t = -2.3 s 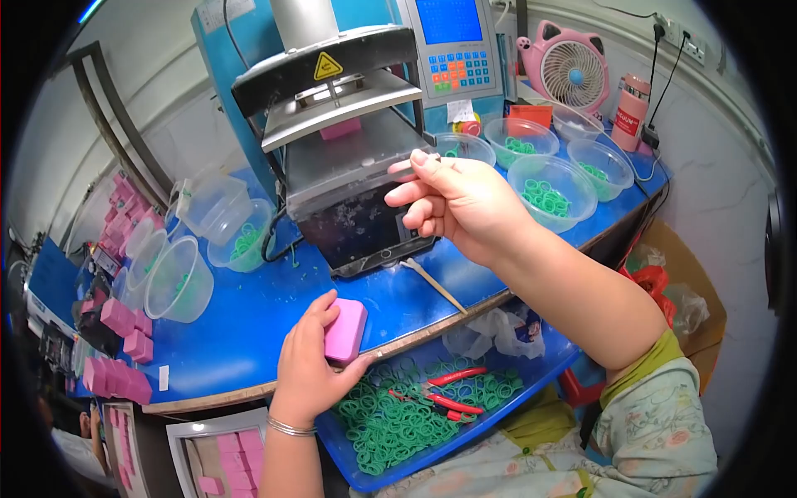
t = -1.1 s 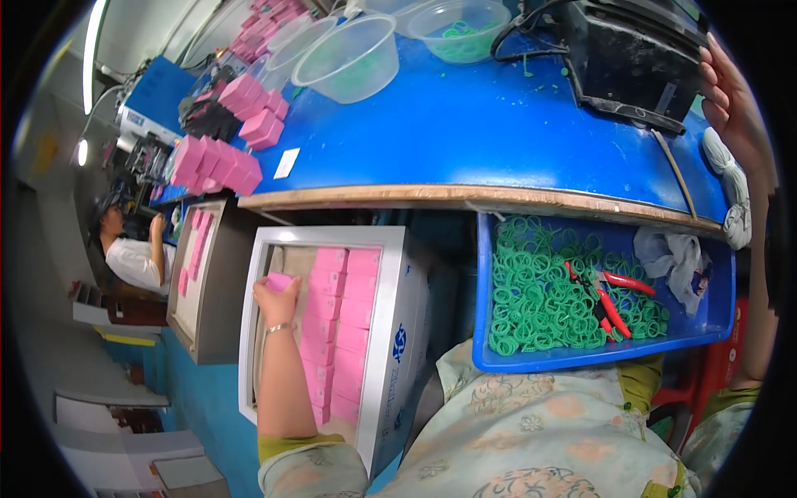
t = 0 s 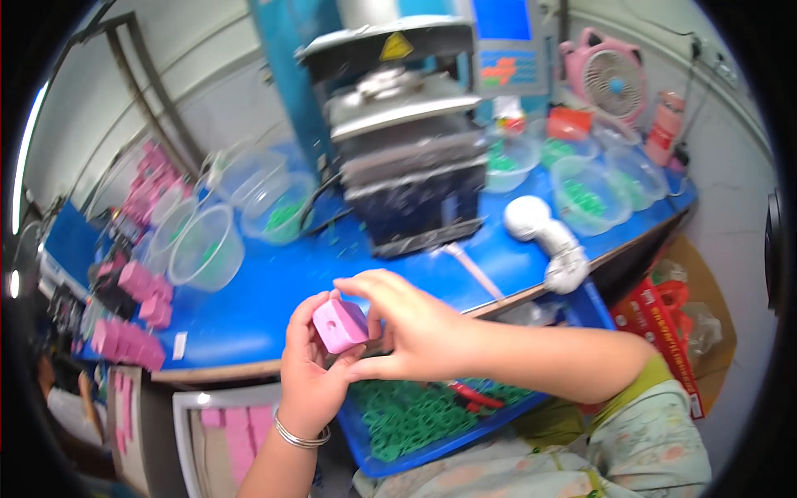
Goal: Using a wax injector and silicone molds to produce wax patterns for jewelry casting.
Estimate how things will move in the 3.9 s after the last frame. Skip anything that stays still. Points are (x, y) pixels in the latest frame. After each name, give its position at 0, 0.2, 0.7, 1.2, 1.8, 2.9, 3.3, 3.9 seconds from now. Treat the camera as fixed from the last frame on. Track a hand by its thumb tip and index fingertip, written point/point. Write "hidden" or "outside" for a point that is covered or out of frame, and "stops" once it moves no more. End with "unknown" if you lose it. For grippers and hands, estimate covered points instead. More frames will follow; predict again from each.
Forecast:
pink silicone mold: (340, 325) (385, 309) (391, 308) (387, 307) (396, 345) (407, 389) (435, 389) (433, 397)
left hand: (366, 350)/(321, 293) (404, 333)/(378, 278) (408, 330)/(380, 290) (413, 326)/(381, 289) (426, 371)/(386, 326) (431, 406)/(392, 379) (461, 429)/(417, 355) (438, 420)/(399, 362)
right hand: (353, 377)/(345, 288) (380, 345)/(388, 288) (397, 325)/(389, 284) (402, 318)/(390, 259) (424, 356)/(410, 290) (443, 378)/(442, 333) (424, 406)/(455, 391) (453, 426)/(445, 392)

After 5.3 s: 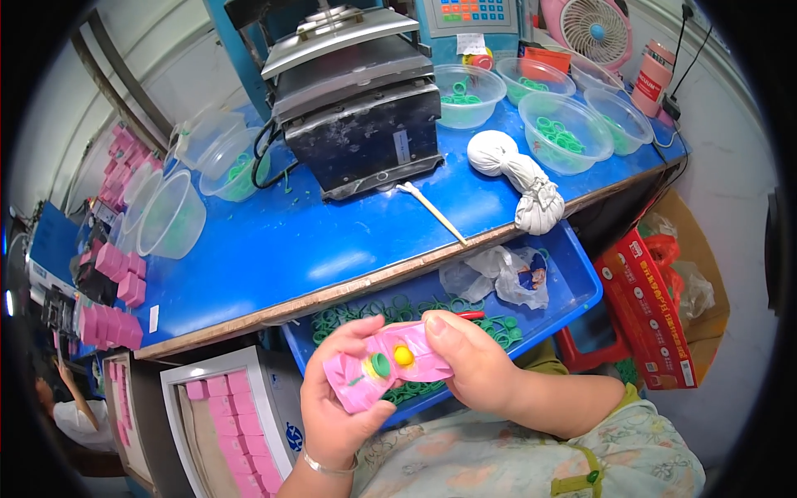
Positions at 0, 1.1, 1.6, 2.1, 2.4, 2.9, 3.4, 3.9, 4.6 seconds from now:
pink silicone mold: (387, 365) (400, 415) (403, 436) (416, 397) (378, 364) (409, 418) (412, 441) (409, 441) (407, 426)
green wax pattern with stem: (377, 366) (401, 411) (396, 388) (398, 373) (392, 382) (383, 388) (392, 390) (389, 383) (381, 389)
left hand: (403, 407)/(359, 342) (349, 367)/(374, 356) (375, 401)/(397, 361) (401, 378)/(391, 371) (405, 375)/(400, 369) (401, 388)/(386, 372) (403, 403)/(393, 366) (398, 397)/(391, 358) (390, 396)/(377, 373)
right hand: (431, 316)/(403, 343) (396, 386)/(387, 369) (430, 377)/(414, 367) (414, 374)/(416, 354) (413, 373)/(422, 359) (405, 370)/(424, 372) (405, 408)/(423, 391) (405, 409)/(420, 394) (417, 392)/(430, 372)

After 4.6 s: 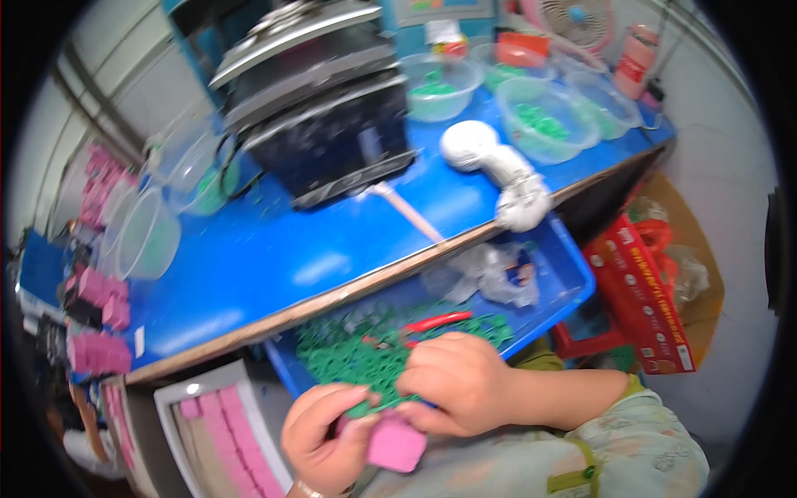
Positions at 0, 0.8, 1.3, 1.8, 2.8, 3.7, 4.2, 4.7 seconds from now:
pink silicone mold: (392, 443) (398, 425) (401, 415) (418, 452) (413, 449) (418, 464) stops
green wax pattern with stem: (361, 408) (319, 384) (364, 377) (392, 398) (385, 394) (405, 410) stops
black-handled wax heating pen: (632, 134) (630, 131) (671, 183) (576, 398) (505, 426) (493, 422) stops
left hand: (372, 414)/(356, 392) (327, 388)/(317, 363) (374, 381)/(365, 354) (399, 407)/(389, 376) (389, 408)/(384, 373) (411, 426)/(412, 389) stops
right hand: (399, 409)/(409, 387) (627, 137)/(634, 127) (672, 193)/(665, 176) (564, 433)/(566, 403) (511, 456)/(495, 434) (516, 438)/(500, 424) stops

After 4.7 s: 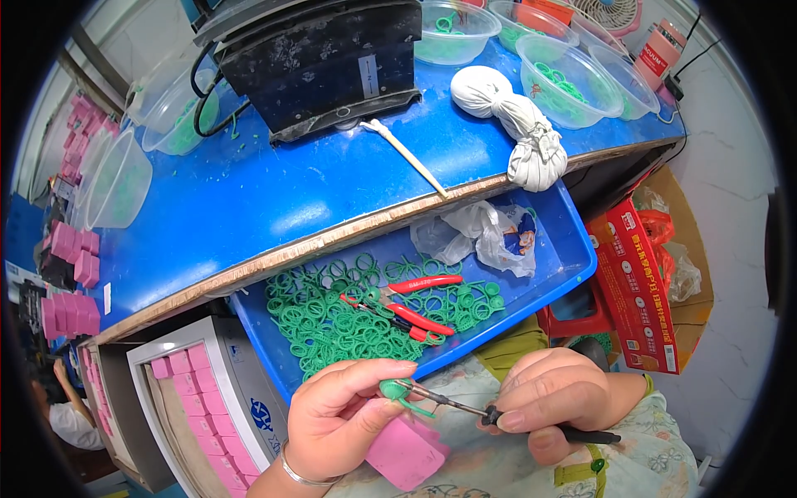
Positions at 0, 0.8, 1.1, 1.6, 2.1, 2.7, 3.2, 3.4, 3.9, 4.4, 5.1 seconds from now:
green wax pattern with stem: (395, 388) (390, 383) (382, 374) (379, 371) (381, 371) (394, 386) stops
black-handled wax heating pen: (508, 420) (520, 423) (523, 431) (515, 427) (513, 427) (504, 422) (500, 431) stops
left hand: (398, 406)/(404, 364) (391, 401)/(395, 356) (379, 392)/(388, 349) (371, 387)/(385, 347) (374, 388)/(389, 347) (387, 407)/(403, 359) (392, 407)/(407, 361) stops
right hand: (522, 431)/(503, 420) (524, 436)/(511, 439) (529, 443)/(513, 444) (524, 440)/(502, 441) (523, 439)/(499, 441) (512, 432)/(484, 436) (509, 441)/(480, 441) stops

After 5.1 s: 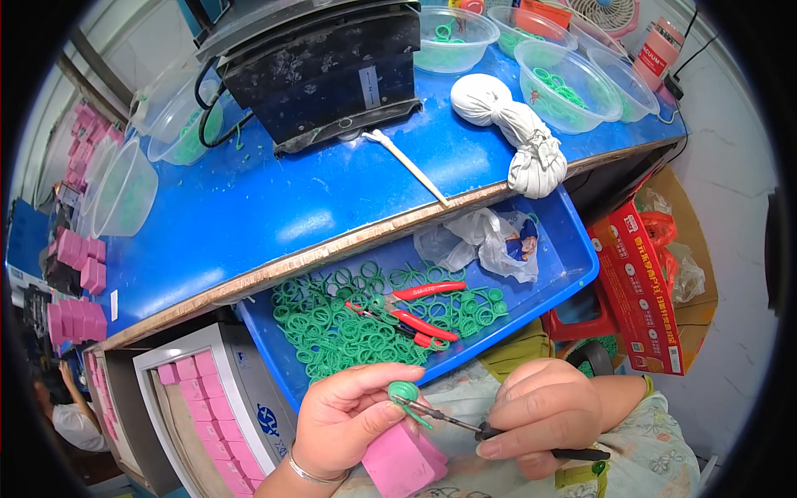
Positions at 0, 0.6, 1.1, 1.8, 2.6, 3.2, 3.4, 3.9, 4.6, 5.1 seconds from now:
pink silicone mold: (402, 461) (401, 431) (401, 432) (400, 430) (406, 452) (411, 456) (411, 456) (413, 457) (410, 449) (411, 440)
green wax pattern with stem: (402, 392) (390, 392) (389, 392) (388, 385) (401, 392) (407, 398) (407, 398) (408, 400) (413, 400) (415, 412)
black-handled wax heating pen: (499, 436) (517, 422) (510, 426) (522, 433) (513, 428) (506, 426) (506, 426) (507, 427) (494, 364) (461, 369)
left hand: (397, 415)/(411, 367) (399, 405)/(387, 375) (404, 403)/(387, 373) (398, 397)/(388, 362) (402, 409)/(404, 363) (408, 413)/(410, 370) (409, 414)/(409, 370) (408, 415)/(411, 371) (418, 420)/(412, 376) (433, 433)/(400, 394)
right hand: (506, 448)/(479, 445) (518, 441)/(510, 436) (509, 446)/(502, 435) (524, 447)/(515, 443) (516, 443)/(509, 437) (510, 440)/(498, 433) (508, 440)/(496, 434) (508, 439)/(499, 430) (461, 430)/(456, 395) (451, 400)/(437, 383)

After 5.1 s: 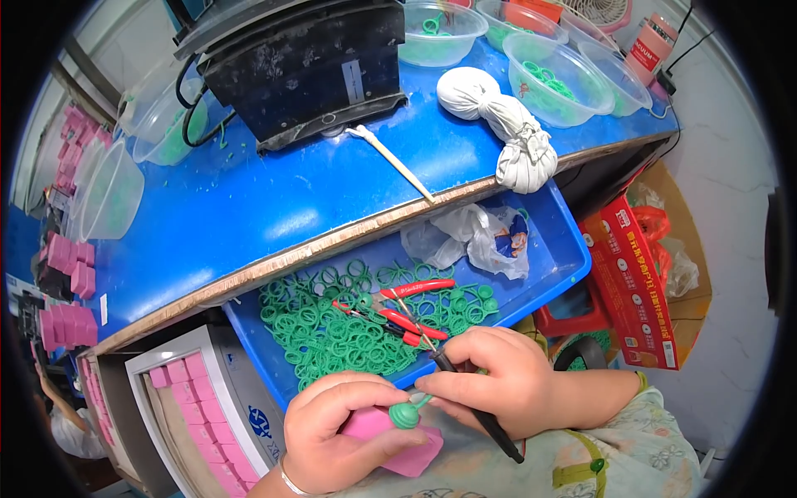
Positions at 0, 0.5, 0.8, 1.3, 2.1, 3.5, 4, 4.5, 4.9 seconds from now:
pink silicone mold: (401, 443) (399, 444) (403, 446) (404, 442) (404, 443) (383, 399) (398, 447) (387, 429) (379, 395)
green wax pattern with stem: (405, 415) (402, 416) (403, 411) (408, 403) (399, 403) (356, 359) (386, 385) (349, 376) (88, 236)
black-handled wax heating pen: (451, 370) (448, 369) (462, 363) (477, 376) (474, 371) (642, 123) stops
left hand: (423, 436)/(388, 396) (424, 436)/(388, 400) (406, 422)/(394, 395) (411, 417)/(402, 390) (403, 416)/(381, 383) (362, 366)/(355, 339) (384, 393)/(382, 368) (347, 387)/(324, 356) (76, 241)/(84, 228)
right hand: (441, 401)/(426, 385) (436, 401)/(425, 383) (438, 394)/(431, 377) (450, 412)/(437, 405) (451, 408)/(445, 384) (667, 125)/(670, 109) (427, 379)/(430, 348) (379, 385)/(345, 403) (381, 374)/(341, 380)

